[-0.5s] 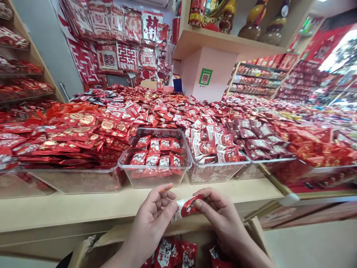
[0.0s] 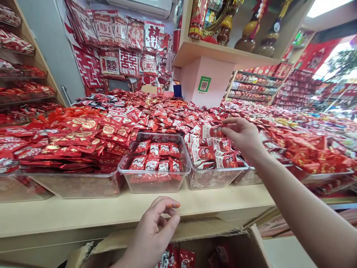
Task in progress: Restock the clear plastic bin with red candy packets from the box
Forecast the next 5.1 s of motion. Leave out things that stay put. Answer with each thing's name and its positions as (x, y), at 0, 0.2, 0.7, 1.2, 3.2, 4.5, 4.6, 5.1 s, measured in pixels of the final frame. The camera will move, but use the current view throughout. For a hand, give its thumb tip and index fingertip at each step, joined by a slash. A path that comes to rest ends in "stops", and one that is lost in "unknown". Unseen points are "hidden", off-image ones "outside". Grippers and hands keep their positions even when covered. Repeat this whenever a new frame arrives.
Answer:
red and white candy packet: (212, 132) (200, 136) (201, 142) (202, 143) (199, 150) stops
red candy packet with white label: hidden hidden hidden hidden outside (177, 224) (179, 220) (176, 229)
left hand: (177, 214)/(179, 208) (177, 215)/(180, 209) (176, 221)/(182, 213) (177, 222)/(182, 213) (175, 217)/(180, 206) (177, 211)/(171, 192) (177, 211)/(171, 191) (183, 223)/(176, 199)
right hand: (220, 129)/(221, 123) (205, 131)/(204, 129) (209, 138)/(207, 139) (210, 138)/(209, 141) outside (179, 238)/(175, 223) (183, 232)/(183, 210) (187, 228)/(186, 230)

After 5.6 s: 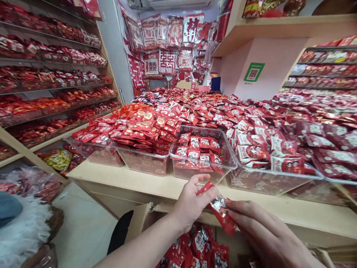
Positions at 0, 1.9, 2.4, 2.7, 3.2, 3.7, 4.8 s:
red candy packet with white label: hidden hidden hidden hidden (220, 192) (221, 208) (232, 210)
left hand: (217, 185)/(210, 177) (237, 235)/(244, 234) (247, 257)/(256, 256) (244, 237)/(253, 237) (219, 179)/(217, 172) (231, 202)/(221, 184) (236, 209)/(232, 201)
right hand: (246, 238)/(227, 221) outside/(201, 255) (200, 253)/(194, 242) (221, 256)/(208, 249) (240, 213)/(229, 204) (230, 206)/(225, 204) (236, 213)/(236, 204)

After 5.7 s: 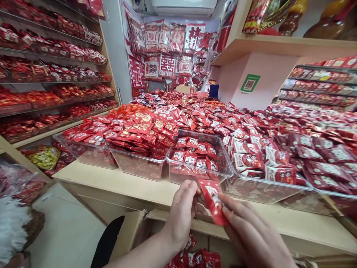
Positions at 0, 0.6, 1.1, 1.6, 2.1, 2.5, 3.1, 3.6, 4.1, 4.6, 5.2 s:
red candy packet with white label: (213, 199) (202, 142) (201, 143) (201, 145) (202, 146) (202, 147) (201, 145) stops
left hand: (199, 182)/(200, 195) (215, 208)/(215, 205) (222, 220)/(223, 216) (225, 228)/(228, 223) (195, 154)/(199, 151) (195, 152)/(194, 146) (196, 150)/(194, 139) (194, 146)/(191, 141) (197, 150)/(195, 141) stops
right hand: (231, 223)/(218, 210) (207, 145)/(206, 148) (201, 151)/(201, 149) unknown

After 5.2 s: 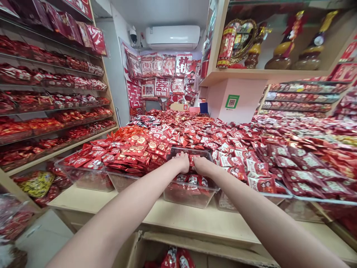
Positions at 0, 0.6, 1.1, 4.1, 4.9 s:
red candy packet with white label: hidden hidden hidden (205, 261) (206, 213)
right hand: (193, 167)/(194, 163) (195, 173)/(194, 161) (197, 173)/(196, 164) (214, 260)/outside (210, 218)/(212, 225)

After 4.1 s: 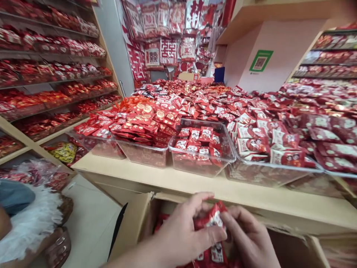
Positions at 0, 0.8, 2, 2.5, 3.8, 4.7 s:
red candy packet with white label: (214, 221) (217, 180) (206, 181) (207, 180) (212, 134) (191, 134)
left hand: (224, 235)/(217, 199) (218, 178)/(211, 168) (211, 176)/(203, 168) (209, 171)/(203, 167) (222, 203)/(225, 198) (223, 214)/(234, 208)
right hand: (223, 221)/(226, 233) (221, 186)/(221, 192) (211, 199)/(214, 187) (209, 199)/(208, 189) (216, 135)/(217, 139) (192, 138)/(195, 139)

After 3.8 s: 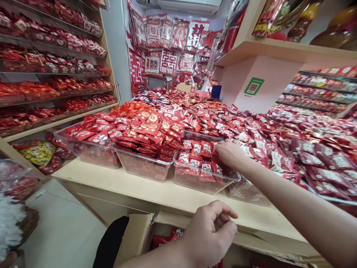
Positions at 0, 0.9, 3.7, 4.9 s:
red candy packet with white label: (216, 148) (196, 147) (226, 148) (226, 148)
left hand: (236, 226)/(238, 220) (237, 240)/(246, 232) (257, 254)/(248, 228) (247, 222)/(230, 199)
right hand: (220, 150)/(220, 153) (195, 150)/(197, 151) unknown

